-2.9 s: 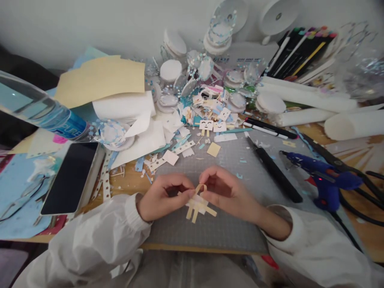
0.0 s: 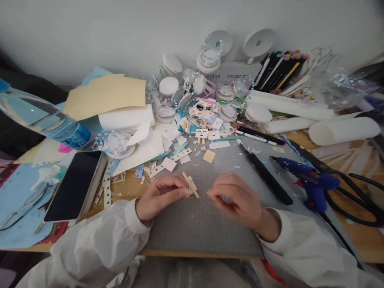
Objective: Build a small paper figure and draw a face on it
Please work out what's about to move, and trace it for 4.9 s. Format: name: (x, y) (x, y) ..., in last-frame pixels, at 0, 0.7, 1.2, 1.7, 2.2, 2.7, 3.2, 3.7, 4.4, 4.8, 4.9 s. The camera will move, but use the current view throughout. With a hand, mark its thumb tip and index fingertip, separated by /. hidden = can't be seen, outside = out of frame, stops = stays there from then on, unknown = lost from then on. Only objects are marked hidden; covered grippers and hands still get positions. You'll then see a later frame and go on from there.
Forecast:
small paper figure with yellow arms and legs: (190, 186) (191, 186) (190, 188) (193, 198) (196, 205) (197, 208) (193, 204) (192, 206) (192, 205) (194, 194) (194, 195)
narrow yellow paper strip: hidden (193, 187) (200, 177) (198, 191) (198, 195) (198, 194) (195, 192) (194, 194) (194, 194) (199, 186) (200, 185)
left hand: (191, 191)/(190, 200) (195, 197)/(195, 182) (191, 196)/(193, 179) (198, 207)/(193, 191) (197, 211)/(195, 195) (196, 200)/(194, 195) (192, 194)/(188, 190) (193, 197)/(189, 193) (192, 196)/(190, 193) (191, 192)/(190, 184) (191, 192)/(190, 185)
right hand: (213, 195)/(207, 196) (196, 197)/(194, 198) (208, 171)/(211, 174) (200, 187)/(207, 183) (203, 194)/(205, 193) (200, 192)/(203, 192) (198, 189)/(196, 191) (196, 198)/(198, 192) (194, 201)/(196, 194) (200, 190)/(202, 186) (201, 189)/(203, 185)

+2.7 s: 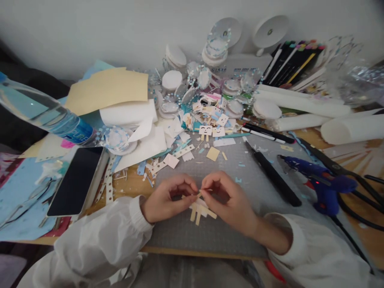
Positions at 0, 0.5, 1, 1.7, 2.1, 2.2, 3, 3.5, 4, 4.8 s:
small paper figure with yellow arms and legs: (200, 207) (196, 203) (195, 205) (194, 204) (197, 193) (197, 193) (182, 190) (182, 194) (186, 189) (189, 179)
narrow yellow paper strip: (200, 193) (198, 191) (196, 193) (197, 193) (203, 184) (203, 184) (188, 179) (180, 176) (186, 177) (191, 177)
blue hot glue gun: (322, 179) (322, 179) (322, 179) (322, 179) (322, 179) (322, 179) (322, 179) (340, 173) (361, 165) (240, 175)
left hand: (199, 199)/(197, 193) (195, 192)/(190, 188) (195, 196)/(191, 191) (195, 195)/(193, 192) (193, 191)/(192, 183) (193, 191)/(193, 183) (180, 178)/(184, 186) (185, 185)/(189, 178) (188, 183)/(191, 181) (192, 181)/(195, 183)
right hand: (203, 191)/(206, 191) (201, 188)/(199, 190) (199, 197)/(200, 191) (196, 200)/(198, 193) (203, 189)/(205, 184) (204, 188)/(206, 184) (234, 211)/(225, 206) unknown

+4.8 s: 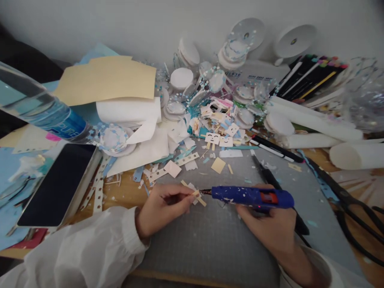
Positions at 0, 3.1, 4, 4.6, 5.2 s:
small paper figure with yellow arms and legs: (194, 194) (188, 211) (193, 195) (201, 209) (203, 216)
narrow yellow paper strip: (196, 193) (188, 196) (229, 179) (216, 202) (216, 207)
blue hot glue gun: (252, 197) (336, 215) stops
left hand: (198, 198)/(200, 200) (192, 202)/(194, 207) (192, 196)/(194, 185) (201, 214)/(196, 200) (203, 221)/(198, 205)

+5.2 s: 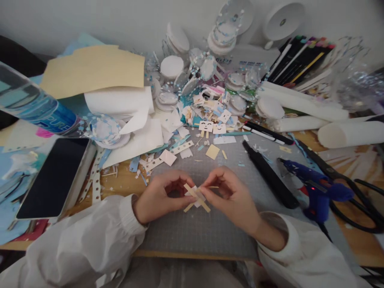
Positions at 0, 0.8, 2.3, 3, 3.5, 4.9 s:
small paper figure with yellow arms and legs: (197, 198) (197, 199) (198, 198) (194, 200) (195, 198) (195, 186)
narrow yellow paper strip: (209, 188) (208, 189) (206, 185) (198, 182) (198, 183) (192, 173)
left hand: (197, 202)/(193, 188) (198, 202)/(193, 189) (199, 203)/(193, 188) (196, 189)/(191, 191) (195, 189)/(193, 191) (189, 178)/(190, 179)
right hand: (201, 188)/(209, 185) (201, 189)/(207, 185) (196, 190)/(199, 191) (202, 190)/(201, 189) (207, 184)/(203, 182) (199, 194)/(199, 189)

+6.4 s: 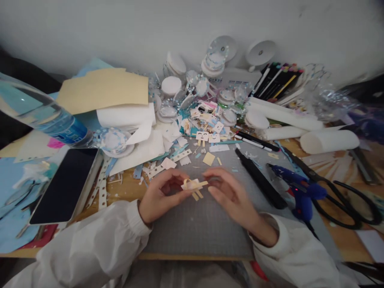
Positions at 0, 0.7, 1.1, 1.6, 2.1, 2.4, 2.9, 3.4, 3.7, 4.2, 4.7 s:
small paper figure with yellow arms and legs: (194, 186) (199, 197) (195, 192) (196, 189) (196, 190) (196, 190) (196, 190) (197, 187) (192, 184) stops
narrow yellow paper strip: (187, 181) (191, 191) hidden hidden hidden hidden hidden hidden hidden hidden hidden
blue hot glue gun: (300, 186) (302, 187) (338, 185) (269, 166) (246, 184) (247, 186) (248, 187) (265, 183) (301, 173) (292, 194) (293, 195)
left hand: (193, 193)/(189, 182) (196, 202)/(192, 192) (190, 197)/(192, 190) (189, 196)/(195, 189) (185, 201)/(194, 190) (186, 201)/(195, 190) (186, 201)/(194, 191) (189, 196)/(196, 187) (187, 191)/(187, 180) (188, 188)/(182, 175) (189, 192)/(184, 177)
right hand: (211, 187)/(207, 178) (287, 199)/(304, 200) (309, 189)/(318, 187) (250, 171)/(259, 186) (232, 187)/(240, 182) (231, 186)/(239, 182) (233, 187)/(240, 182) (240, 184)/(249, 179) (277, 178)/(287, 174) (292, 205)/(302, 200) (197, 188)/(195, 189)

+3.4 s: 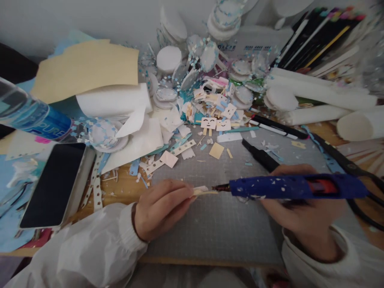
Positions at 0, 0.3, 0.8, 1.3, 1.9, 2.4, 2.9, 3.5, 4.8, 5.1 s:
small paper figure with yellow arms and legs: (202, 191) (195, 187) (191, 184) (193, 188) (197, 203) (197, 207) (197, 209) (193, 214) (196, 204) (197, 193)
narrow yellow paper strip: hidden hidden hidden hidden hidden hidden (189, 198) (185, 203) (189, 191) (194, 181)
blue hot glue gun: (294, 187) (351, 174) (323, 195) (327, 198) stops
left hand: (191, 200)/(200, 193) (189, 194)/(189, 183) (190, 193)/(183, 176) (191, 198)/(184, 179) (194, 194)/(189, 195) (195, 199)/(190, 200) (183, 186)/(192, 188) (188, 196)/(188, 206) (190, 219)/(194, 183) (195, 208)/(190, 178)
right hand: (256, 185)/(270, 179) (308, 178)/(325, 173) (319, 207)/(337, 202) (201, 193)/(199, 193) (203, 202)/(207, 213) (203, 208)/(207, 218) (204, 205)/(207, 215) (202, 210)/(200, 218) (203, 201)/(206, 213) (204, 197)/(202, 207)

